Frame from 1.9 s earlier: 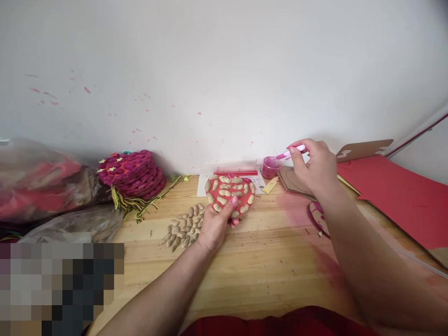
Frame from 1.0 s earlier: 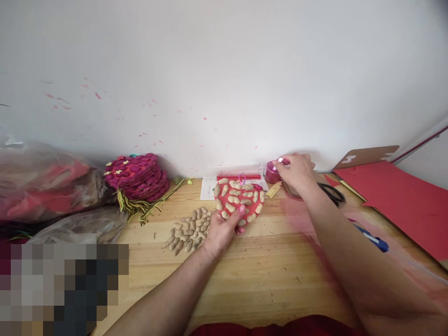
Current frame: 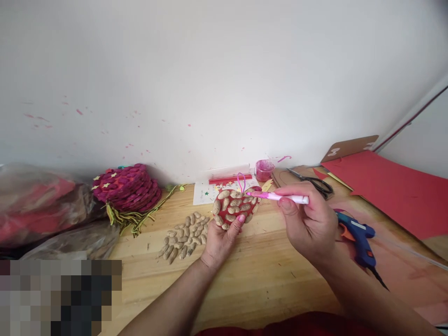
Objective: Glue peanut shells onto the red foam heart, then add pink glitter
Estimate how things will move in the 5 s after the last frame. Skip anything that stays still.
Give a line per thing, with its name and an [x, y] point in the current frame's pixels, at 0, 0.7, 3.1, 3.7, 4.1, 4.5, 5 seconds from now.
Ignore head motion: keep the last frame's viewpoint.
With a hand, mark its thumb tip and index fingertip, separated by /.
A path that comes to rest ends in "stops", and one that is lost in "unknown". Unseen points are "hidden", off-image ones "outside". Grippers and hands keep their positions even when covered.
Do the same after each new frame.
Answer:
left hand: [243, 215]/[244, 217] [244, 215]/[245, 214] [243, 216]/[242, 211] [243, 215]/[244, 213] [241, 214]/[240, 207] [241, 213]/[239, 206] [242, 214]/[239, 215]

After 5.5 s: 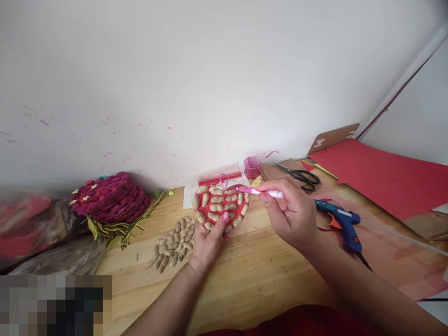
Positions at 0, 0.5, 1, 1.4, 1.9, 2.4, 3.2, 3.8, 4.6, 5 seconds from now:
white and pink paintbrush: [257, 191] [259, 193] [253, 197] [256, 193] [255, 197] [256, 194] [250, 198] [249, 198] [247, 203] [247, 203]
left hand: [228, 212]/[229, 215] [229, 215]/[231, 217] [231, 216]/[233, 221] [231, 216]/[233, 222] [232, 216]/[235, 216] [233, 216]/[234, 226] [233, 216]/[231, 227] [233, 216]/[232, 226] [223, 208]/[221, 208] [225, 209]/[223, 211]
right hand: [261, 194]/[258, 191] [262, 195]/[258, 191] [258, 199]/[254, 196] [259, 196]/[255, 192] [259, 198]/[254, 195] [259, 197]/[254, 194] [254, 200]/[249, 197] [253, 200]/[248, 197] [250, 202]/[246, 204] [248, 202]/[246, 205]

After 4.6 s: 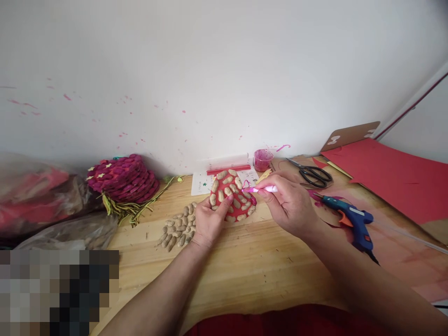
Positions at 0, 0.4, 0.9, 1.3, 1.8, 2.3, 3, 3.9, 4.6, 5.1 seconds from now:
red foam heart with peanut shells: [232, 196] [233, 198] [232, 200] [232, 202] stops
white and pink paintbrush: [259, 189] [259, 189] [257, 195] [254, 197] [254, 199] [256, 196] [257, 195] [263, 189] [269, 186] [270, 187]
right hand: [262, 189]/[259, 191] [260, 189]/[258, 191] [257, 194]/[256, 197] [255, 197]/[252, 199] [254, 198]/[250, 200] [252, 195]/[253, 195] [258, 194]/[258, 196] [265, 184]/[264, 185] [269, 177]/[272, 182] [270, 176]/[273, 184]

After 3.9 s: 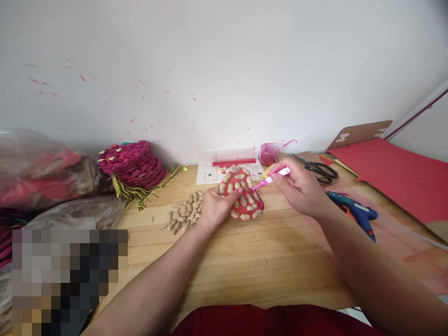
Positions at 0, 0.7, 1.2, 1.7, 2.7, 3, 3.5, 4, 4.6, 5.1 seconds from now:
white and pink paintbrush: [270, 179] [276, 176] [277, 177] [277, 176] [271, 179] [269, 183] [269, 184] [264, 187] [263, 191] [283, 168]
right hand: [273, 174]/[271, 175] [277, 167]/[279, 173] [278, 166]/[280, 175] [279, 165]/[281, 173] [273, 175]/[272, 177] [270, 180]/[271, 183] [271, 181]/[271, 184] [265, 184]/[264, 189] [262, 190]/[263, 194] [282, 166]/[282, 167]

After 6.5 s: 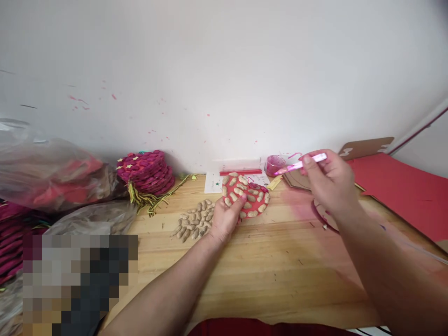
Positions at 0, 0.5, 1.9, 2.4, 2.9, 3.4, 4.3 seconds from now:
red foam heart with peanut shells: [245, 196] [248, 202] [249, 205] stops
white and pink paintbrush: [300, 164] [276, 193] [272, 201] [275, 199] [275, 201] [276, 200] [275, 204]
left hand: [250, 193]/[246, 202] [254, 197]/[251, 196] [254, 202]/[251, 200] [254, 199]/[251, 199] [253, 200]/[250, 200] stops
right hand: [302, 158]/[301, 162] [277, 194]/[278, 193] [271, 202]/[271, 204] [274, 200]/[274, 201] [274, 201]/[273, 203] [274, 200]/[275, 201] [272, 203]/[273, 206]

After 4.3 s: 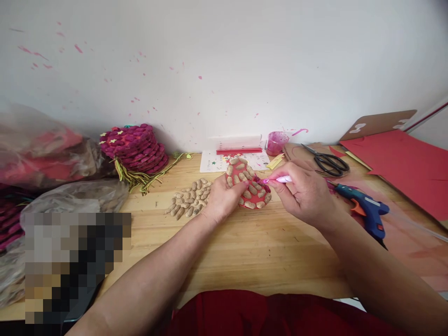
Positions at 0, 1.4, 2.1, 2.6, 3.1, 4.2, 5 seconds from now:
white and pink paintbrush: [274, 180] [280, 173] [277, 177] [278, 178] [276, 178] [279, 174] [288, 165]
left hand: [252, 181]/[251, 179] [248, 176]/[245, 174] [255, 181]/[251, 180] [255, 181]/[251, 183] [251, 177]/[249, 174] [247, 171]/[240, 178] [250, 171]/[239, 178]
right hand: [271, 180]/[272, 182] [278, 174]/[278, 175] [274, 177]/[276, 178] [274, 179]/[274, 180] [274, 179]/[274, 181] [279, 176]/[277, 177] [291, 164]/[290, 163]

